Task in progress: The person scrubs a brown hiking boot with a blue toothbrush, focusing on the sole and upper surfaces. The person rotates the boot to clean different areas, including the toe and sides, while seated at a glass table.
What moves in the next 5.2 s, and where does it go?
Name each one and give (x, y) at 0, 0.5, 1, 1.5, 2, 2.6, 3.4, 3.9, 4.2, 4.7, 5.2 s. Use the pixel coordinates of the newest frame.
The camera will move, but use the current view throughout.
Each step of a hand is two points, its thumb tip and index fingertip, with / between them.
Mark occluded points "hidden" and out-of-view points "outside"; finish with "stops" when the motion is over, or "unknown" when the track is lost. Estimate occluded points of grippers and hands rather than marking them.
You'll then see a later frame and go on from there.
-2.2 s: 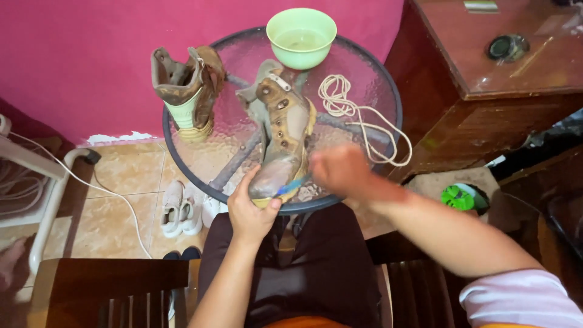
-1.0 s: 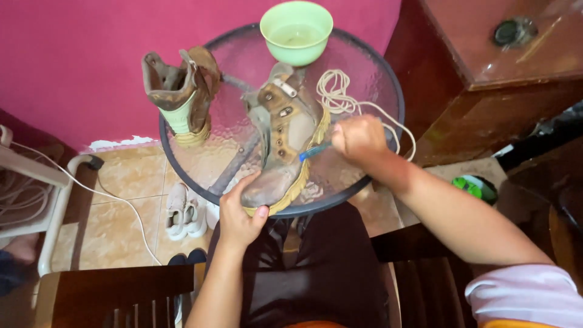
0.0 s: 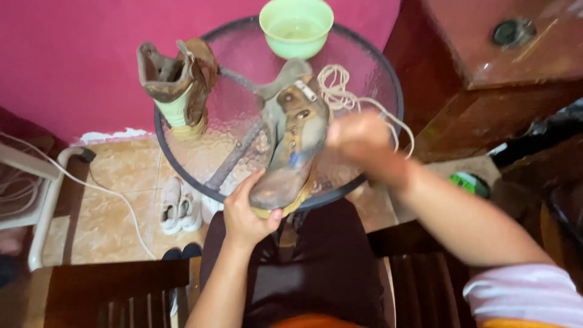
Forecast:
brown hiking boot with side zipper: (291, 139) (294, 139) (287, 136) (285, 135) (289, 140) (285, 140) (276, 121) (272, 133) (270, 136) (269, 137) (273, 142)
blue toothbrush: (319, 144) (312, 162) (336, 121) (336, 122) (318, 150) (333, 137) (335, 128) (327, 134) (317, 151) (336, 128) (349, 115)
left hand: (285, 215)/(263, 170) (292, 214)/(266, 171) (272, 204)/(262, 167) (260, 202)/(259, 164) (256, 203)/(259, 164) (252, 203)/(255, 162) (248, 170)/(200, 134) (206, 169)/(185, 154) (203, 173)/(186, 159) (209, 175)/(187, 159) (213, 177)/(192, 157)
right hand: (344, 111)/(356, 124) (320, 150)/(336, 154) (349, 111)/(357, 119) (347, 109)/(353, 120) (324, 135)/(333, 140) (337, 120)/(349, 130) (342, 116)/(353, 131) (333, 116)/(344, 133) (326, 135)/(339, 145) (344, 113)/(353, 116) (359, 99)/(371, 118)

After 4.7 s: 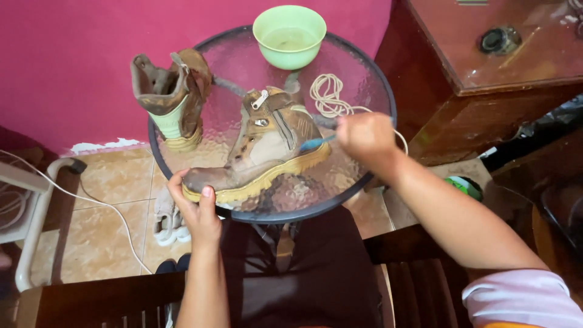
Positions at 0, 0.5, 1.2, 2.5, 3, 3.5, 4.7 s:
blue toothbrush: (331, 138) (343, 124) (318, 153) (322, 131) (321, 118) (331, 132) (324, 138)
left hand: (204, 188)/(181, 172) (208, 190)/(186, 170) (205, 194)/(184, 171) (211, 191)/(189, 168) (208, 192)/(184, 172) (209, 191)/(186, 170) (221, 187)/(201, 175)
right hand: (338, 123)/(347, 125) (352, 109)/(364, 127) (335, 122)/(343, 129) (334, 133)/(338, 130) (331, 123)/(346, 123) (342, 138)/(354, 135) (332, 144)/(345, 143)

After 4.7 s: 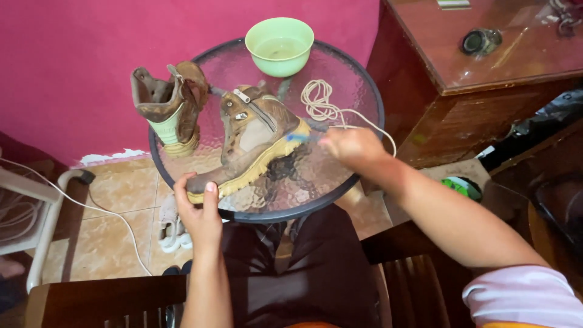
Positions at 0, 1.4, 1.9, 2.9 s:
brown hiking boot with side zipper: (250, 141) (267, 157) (285, 142) (270, 149)
blue toothbrush: (315, 139) (343, 125) (317, 146) (346, 109)
left hand: (214, 186)/(196, 175) (215, 192)/(198, 161) (295, 159)/(288, 112) (274, 147)/(276, 145)
right hand: (322, 145)/(335, 143) (348, 127)/(359, 131) (326, 146)/(332, 145) (353, 108)/(357, 124)

